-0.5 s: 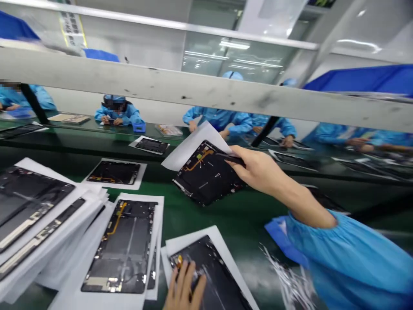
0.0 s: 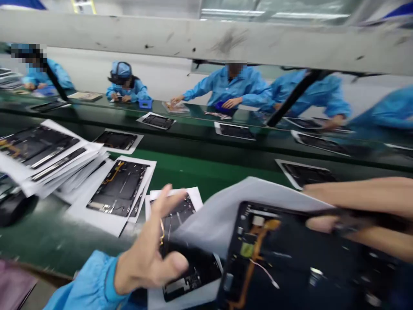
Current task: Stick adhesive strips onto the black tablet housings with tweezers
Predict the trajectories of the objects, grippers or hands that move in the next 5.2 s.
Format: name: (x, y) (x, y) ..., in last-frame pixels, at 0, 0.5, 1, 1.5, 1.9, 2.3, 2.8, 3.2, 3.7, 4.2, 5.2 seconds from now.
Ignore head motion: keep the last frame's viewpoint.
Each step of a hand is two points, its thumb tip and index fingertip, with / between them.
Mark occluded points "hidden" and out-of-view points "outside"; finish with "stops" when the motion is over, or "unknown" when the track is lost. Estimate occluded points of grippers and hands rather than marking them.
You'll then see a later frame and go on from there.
black tweezers: (203, 153) (208, 196) (184, 181) (264, 239) (263, 236) (265, 236) (272, 258) (216, 273) (202, 268) (196, 269) (193, 255)
black tablet housing on white sheet: (199, 183) (220, 261) (188, 246) (185, 244) (185, 244) (186, 239) stops
thin copper-colored adhesive strip: hidden hidden hidden hidden hidden hidden (228, 236) (175, 239) (175, 244) (172, 242) (178, 234)
left hand: (176, 253)/(160, 190) (184, 308)/(177, 268) (166, 281)/(161, 255) (172, 289)/(179, 267) (166, 286)/(173, 269) (166, 279)/(171, 265) (192, 281)/(199, 269) (187, 255)/(187, 265) (181, 258)/(181, 272) (177, 260)/(179, 275) (159, 258)/(160, 259)

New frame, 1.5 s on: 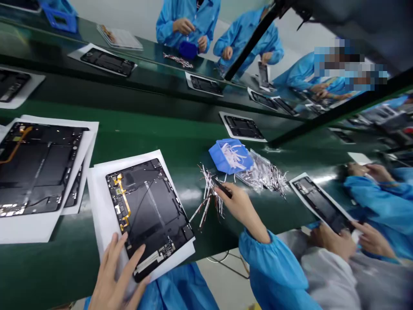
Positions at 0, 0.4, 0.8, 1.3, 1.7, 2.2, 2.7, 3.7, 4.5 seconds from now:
black tweezers: (222, 188) (219, 184) (221, 185) (233, 206) (185, 243) (169, 245) (163, 245) (159, 230) (156, 228)
thin copper-colored adhesive strip: hidden hidden hidden (194, 197) (133, 223) (134, 227) (131, 225) (139, 211) (139, 211)
left hand: (139, 268)/(144, 245) (131, 269)/(138, 249) (130, 263)/(134, 248) (159, 258)/(167, 242) (150, 237)/(153, 245) (143, 241)/(146, 254) (140, 245)/(144, 257) (118, 245)/(120, 245) (119, 242)/(119, 242)
right hand: (215, 185)/(218, 191) (211, 183)/(215, 188) (214, 187)/(217, 190) (208, 211)/(212, 213) (169, 249)/(165, 256) (148, 259)/(152, 254) (143, 261)/(148, 257) (134, 234)/(140, 236) (135, 232)/(138, 234)

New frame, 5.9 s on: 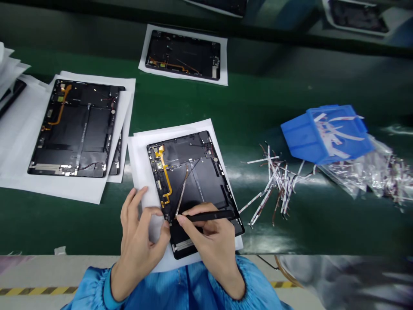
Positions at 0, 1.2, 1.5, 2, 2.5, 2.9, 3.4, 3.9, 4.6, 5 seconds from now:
black tweezers: (206, 216) (216, 242) (201, 213) (218, 217) (177, 228) (215, 264) (202, 261) (237, 305) (317, 205) (198, 247)
thin copper-colored adhesive strip: (182, 192) (144, 256) (142, 251) (153, 247) (163, 248) (172, 248) (180, 257) (185, 271) hidden hidden
left hand: (161, 218)/(161, 216) (161, 225)/(168, 216) (150, 246)/(157, 243) (138, 266)/(156, 246) (154, 257)/(169, 241) (168, 249)/(171, 244) (171, 249)/(181, 248) (159, 245)/(175, 241) (150, 255)/(141, 212) (163, 257)/(149, 219)
right hand: (179, 215)/(186, 215) (183, 229)/(192, 233) (178, 206)/(182, 207) (194, 210)/(187, 213) (167, 224)/(168, 221) (180, 258)/(183, 256) (182, 247)/(179, 258) (214, 287)/(201, 291) (278, 181)/(266, 177) (184, 225)/(173, 232)

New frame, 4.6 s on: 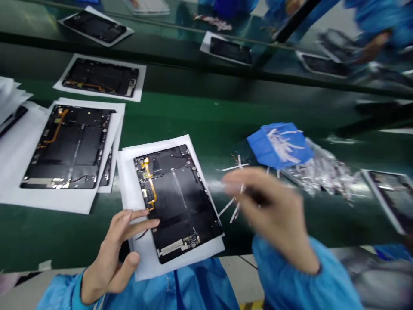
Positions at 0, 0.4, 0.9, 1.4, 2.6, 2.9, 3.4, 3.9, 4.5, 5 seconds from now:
black tweezers: (257, 197) (172, 239) (182, 195) (181, 195) (178, 189) (176, 192) (171, 185) (170, 185) (175, 177) (183, 179)
thin copper-colored adhesive strip: hidden hidden (162, 213) (162, 213) (162, 210) (162, 211) (162, 207) (162, 206) (162, 199) (164, 196)
left hand: (134, 255)/(126, 214) (146, 257)/(133, 218) (144, 274)/(152, 230) (146, 257)/(153, 230) (153, 257)/(157, 227) (152, 262)/(158, 224) (153, 247)/(162, 222) (152, 237)/(163, 221) (158, 233)/(163, 208) (156, 205)/(164, 187)
right hand: (232, 181)/(226, 180) (162, 222)/(152, 229) (166, 193)/(164, 193) (168, 192)/(163, 193) (166, 187)/(163, 187) (166, 189)/(162, 188) (162, 185)/(163, 184) (163, 184)/(162, 183) (169, 178)/(167, 170) (176, 177)/(172, 174)

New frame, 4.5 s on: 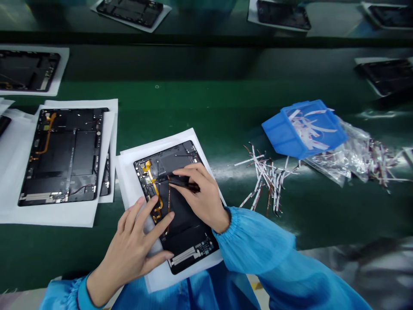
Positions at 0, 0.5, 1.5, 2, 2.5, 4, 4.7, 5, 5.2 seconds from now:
black tweezers: (181, 181) (191, 183) (185, 175) (243, 281) outside (350, 130) (221, 223) stops
black tablet housing on white sheet: (177, 204) (179, 206) (186, 207) stops
thin copper-colored adhesive strip: (169, 202) (169, 199) (167, 210) (169, 215) stops
left hand: (167, 242)/(171, 214) (163, 212)/(170, 192) (161, 177)/(161, 157) (203, 297)/(215, 276) (218, 298)/(209, 299) (173, 265)/(207, 272) (183, 177)/(179, 178) stops
right hand: (174, 182)/(171, 174) (182, 180)/(178, 179) (182, 179)/(176, 171) (212, 254)/(201, 259) outside (345, 125)/(333, 124) (219, 211)/(206, 200) stops

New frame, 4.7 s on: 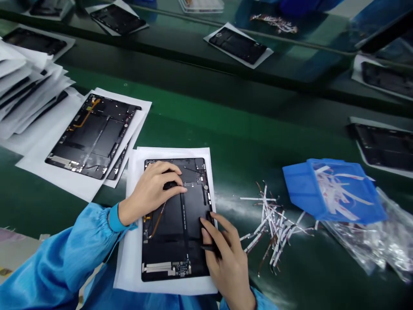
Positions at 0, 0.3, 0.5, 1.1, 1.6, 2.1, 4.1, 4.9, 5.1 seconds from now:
black tweezers: (206, 247) (208, 247) (208, 247) (208, 246) (194, 289) (186, 209) (248, 220) (269, 205) (289, 220)
black tablet housing on white sheet: (177, 217) (177, 217) (178, 217) (176, 216) (178, 217) (176, 217) (195, 219) (171, 215) (173, 213)
left hand: (185, 187)/(181, 186) (184, 186)/(180, 185) (185, 186)/(181, 185) (184, 185)/(180, 183) (180, 177)/(183, 168) (161, 158)/(164, 147) (157, 91)/(153, 85) (136, 239)/(133, 221) (143, 237)/(143, 222)
right hand: (209, 234)/(199, 218) (207, 233)/(199, 217) (208, 233)/(199, 217) (206, 231)/(199, 216) (212, 265)/(183, 241) (196, 207)/(177, 186) (252, 210)/(235, 201) (259, 207)/(265, 209) (275, 215)/(272, 223)

